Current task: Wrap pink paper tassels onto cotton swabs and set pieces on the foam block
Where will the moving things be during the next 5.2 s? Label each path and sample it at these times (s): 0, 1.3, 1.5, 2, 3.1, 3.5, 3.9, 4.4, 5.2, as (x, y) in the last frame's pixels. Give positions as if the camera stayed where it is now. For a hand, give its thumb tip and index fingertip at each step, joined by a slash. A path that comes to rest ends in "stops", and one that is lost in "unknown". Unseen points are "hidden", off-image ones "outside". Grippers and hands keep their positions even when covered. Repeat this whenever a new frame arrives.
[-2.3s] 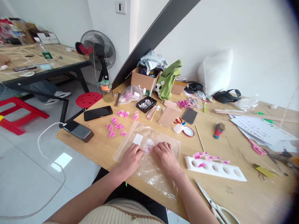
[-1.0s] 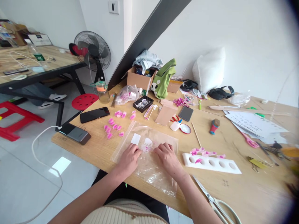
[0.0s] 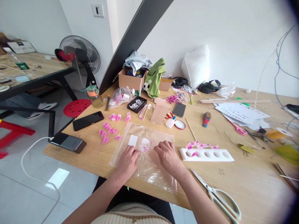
right hand: (159, 150)/(156, 153) (155, 151)/(152, 152) (155, 151)/(152, 153) (152, 151)/(149, 153) (156, 152)/(153, 154) (158, 151)/(154, 153) (157, 151)/(154, 153) (157, 153)/(154, 154) (155, 154)/(149, 154)

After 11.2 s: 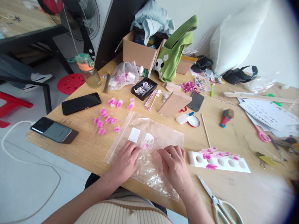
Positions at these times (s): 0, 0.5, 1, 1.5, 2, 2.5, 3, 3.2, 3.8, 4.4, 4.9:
left hand: (135, 154)/(142, 153) (135, 153)/(143, 152) (134, 153)/(143, 152) (134, 153)/(143, 153) (134, 153)/(142, 153) (134, 153)/(142, 152) (135, 151)/(142, 146) stops
right hand: (163, 154)/(157, 153) (161, 154)/(156, 152) (159, 153)/(155, 153) (161, 154)/(155, 153) (163, 155)/(157, 154) (162, 155)/(156, 153) (156, 153)/(151, 152) (156, 153)/(150, 153) (155, 151)/(150, 150) (158, 150)/(152, 149) (158, 151)/(152, 150)

